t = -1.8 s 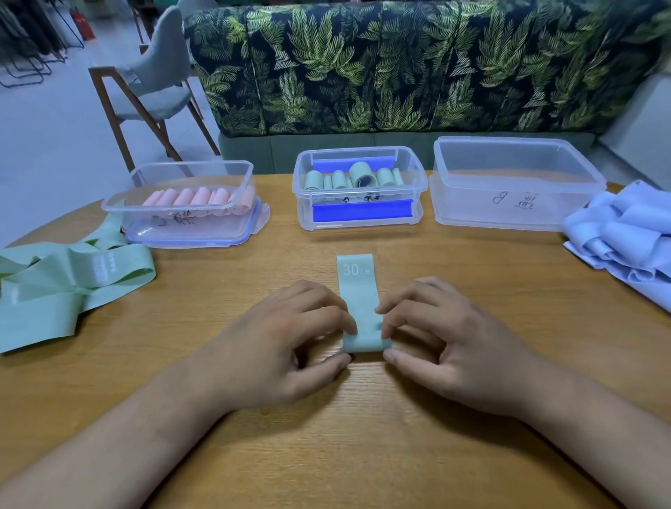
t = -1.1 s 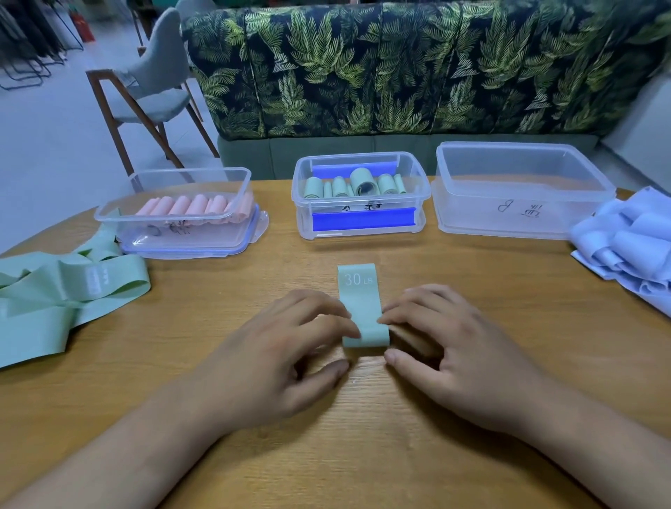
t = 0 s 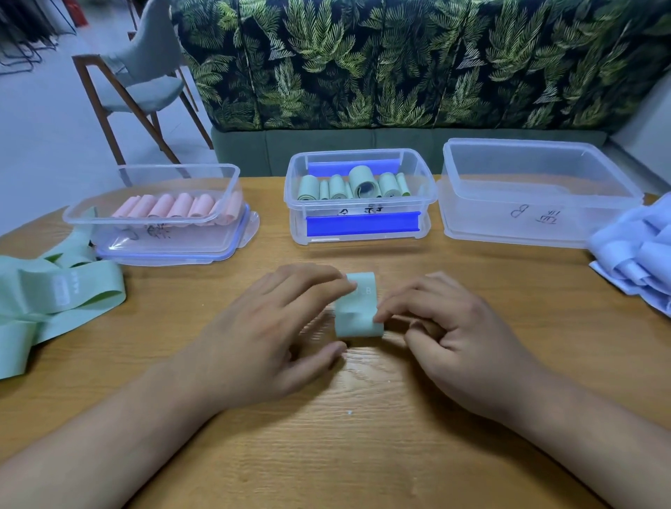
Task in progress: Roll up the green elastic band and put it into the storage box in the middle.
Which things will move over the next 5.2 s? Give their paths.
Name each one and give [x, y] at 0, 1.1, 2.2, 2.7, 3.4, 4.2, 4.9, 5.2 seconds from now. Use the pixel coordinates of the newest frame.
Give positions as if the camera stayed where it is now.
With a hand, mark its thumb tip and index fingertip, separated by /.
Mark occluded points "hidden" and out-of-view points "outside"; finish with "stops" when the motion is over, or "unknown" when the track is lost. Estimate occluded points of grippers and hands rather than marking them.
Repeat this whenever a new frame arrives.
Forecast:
green elastic band: [358, 309] [355, 285] [374, 309] [381, 300] [382, 315] [320, 145] [307, 181] [302, 194]
left hand: [342, 341]/[346, 287] [355, 304]/[338, 282] [341, 273]/[348, 309] [369, 307]/[373, 285] [391, 349]/[385, 273] [290, 234]/[274, 185] [292, 238]/[285, 195] [293, 239]/[284, 193]
right hand: [416, 328]/[379, 324] [408, 306]/[383, 270] [392, 314]/[381, 292] [399, 302]/[390, 289] [395, 304]/[376, 300] [320, 149]/[329, 146] [307, 202]/[321, 203] [314, 201]/[329, 205]

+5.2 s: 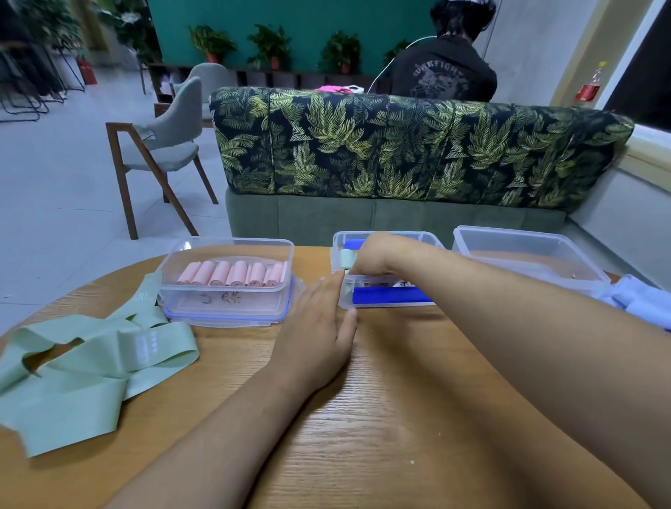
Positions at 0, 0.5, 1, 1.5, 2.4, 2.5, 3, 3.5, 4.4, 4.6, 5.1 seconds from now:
green elastic band: [358, 271] [347, 283] [347, 283] [347, 283] hidden hidden hidden hidden hidden hidden hidden
green elastic band: [120, 364] [120, 364] [120, 364] [121, 370] [360, 373] [358, 372] [383, 362] [378, 378] [420, 465] stops
left hand: [350, 307]/[340, 269] [343, 308]/[338, 277] [211, 367]/[210, 348] [91, 402]/[82, 378] [253, 393]/[253, 359] [248, 402]/[255, 379] [265, 389]/[270, 400] [299, 426]/[316, 423] [372, 465]/[377, 426] outside outside
right hand: [359, 274]/[371, 277] [367, 268]/[380, 279] [276, 333]/[268, 334] [109, 355]/[135, 364] [475, 369]/[463, 361] [475, 368]/[464, 358] [501, 380]/[491, 370] [492, 396]/[468, 368] outside outside outside

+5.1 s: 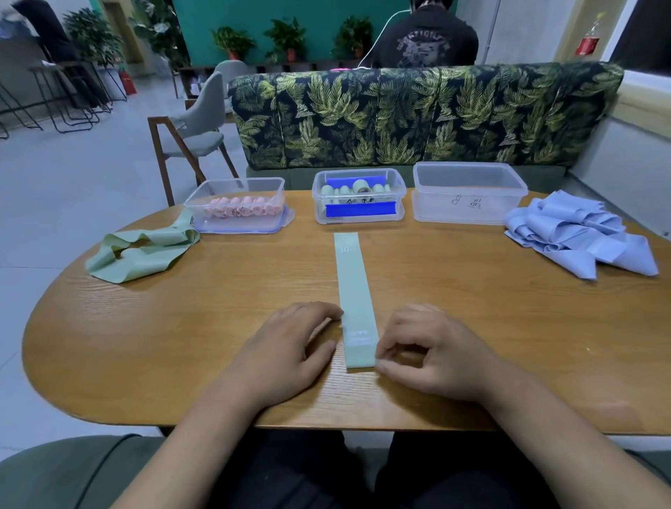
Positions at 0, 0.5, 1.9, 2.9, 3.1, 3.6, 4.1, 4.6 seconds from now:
left hand: [330, 341]/[341, 315] [330, 349]/[347, 326] [355, 380]/[353, 363] [352, 370]/[356, 360] [350, 367]/[357, 354] [345, 360]/[356, 348] [340, 356]/[348, 346] [342, 351]/[349, 338]
right hand: [378, 364]/[380, 357] [371, 367]/[372, 367] [375, 378]/[370, 368] [373, 367]/[371, 368] [374, 360]/[366, 355] [377, 359]/[375, 360] [377, 353]/[370, 348] [385, 346]/[370, 339]

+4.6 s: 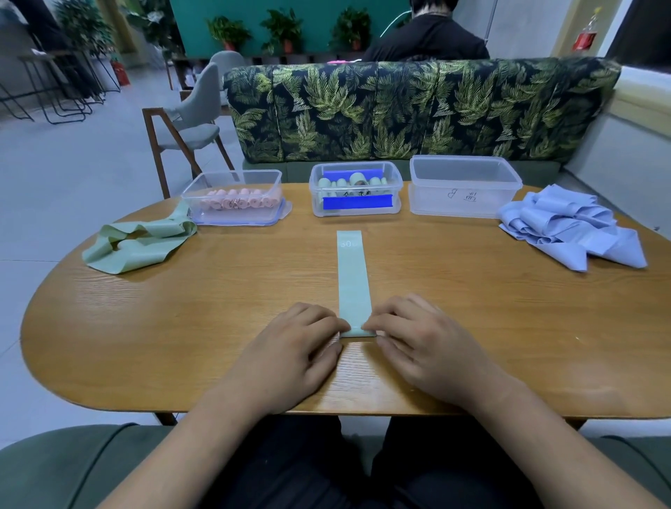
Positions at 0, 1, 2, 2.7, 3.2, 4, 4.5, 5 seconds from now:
green elastic band: [353, 285] [354, 279] [353, 272] [353, 266] [352, 264] [348, 258] stops
left hand: [338, 341]/[346, 329] [335, 311]/[341, 303] [341, 300]/[352, 299] [343, 297]/[355, 287] [329, 275]/[334, 278] [340, 273]/[330, 267] [338, 278]/[343, 272] [337, 275]/[344, 273]
right hand: [381, 336]/[366, 329] [383, 323]/[362, 309] [371, 309]/[358, 294] [388, 307]/[366, 289] [380, 298]/[363, 277] [364, 276]/[357, 280] [363, 283]/[360, 277] [364, 284]/[360, 277]

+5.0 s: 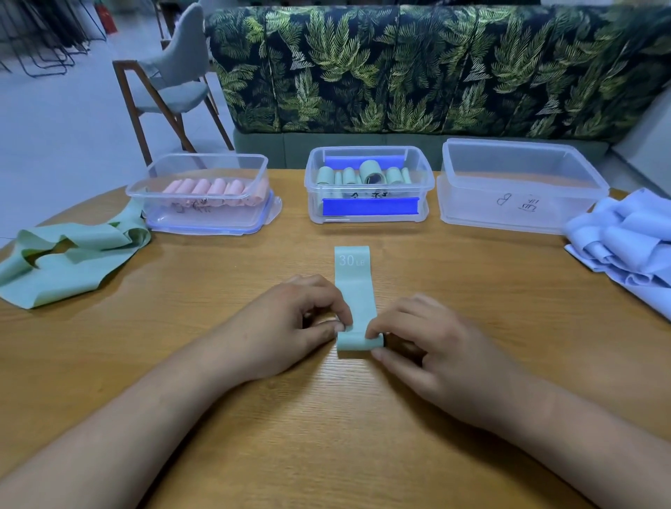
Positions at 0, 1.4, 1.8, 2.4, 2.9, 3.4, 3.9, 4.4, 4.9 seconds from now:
green elastic band: [356, 301] [354, 283] [353, 283] [351, 278] [351, 275] [351, 271] [351, 259] [372, 264] [381, 278]
left hand: [338, 328]/[348, 327] [339, 322]/[333, 302] [343, 320]/[339, 299] [340, 311]/[339, 274] [341, 300]/[341, 286] [336, 289]/[339, 274] [347, 280]/[337, 260] [364, 262]/[356, 259] [376, 270]/[367, 278]
right hand: [378, 350]/[372, 338] [393, 321]/[370, 302] [392, 319]/[369, 299] [370, 304]/[365, 290] [376, 299]/[364, 275] [387, 296]/[369, 283] [393, 284]/[378, 247] [392, 277]/[388, 245] [391, 285]/[389, 264]

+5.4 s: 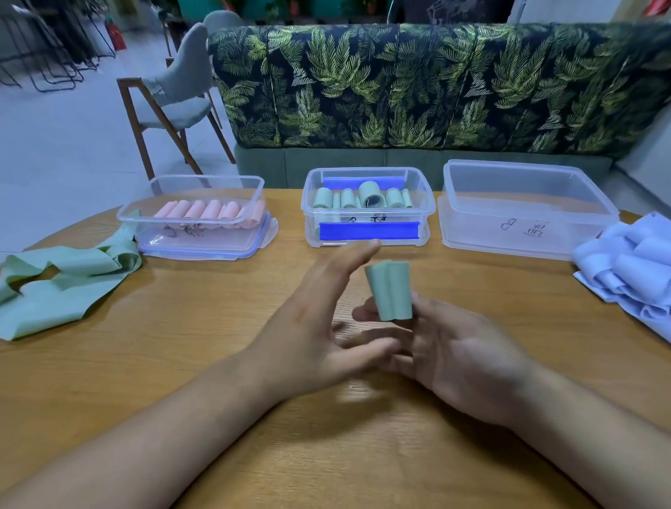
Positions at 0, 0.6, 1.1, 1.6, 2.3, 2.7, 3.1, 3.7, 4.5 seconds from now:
green elastic band: [390, 291] [379, 313] [385, 315] [385, 316] [375, 301] [366, 230] [363, 196] hidden hidden
left hand: [385, 336]/[370, 249] [383, 342]/[374, 284] [393, 344]/[377, 284] [387, 344]/[385, 290] [375, 325]/[373, 278] [337, 284]/[321, 230] [322, 268]/[312, 228] [322, 268]/[312, 228] [311, 271]/[309, 243]
right hand: [401, 287]/[360, 299] [400, 295]/[369, 301] [387, 316]/[368, 309] [391, 316]/[376, 301] [378, 312]/[377, 293] [366, 233]/[376, 218] [360, 195]/[373, 190] [357, 208]/[364, 211] [363, 194]/[370, 211]

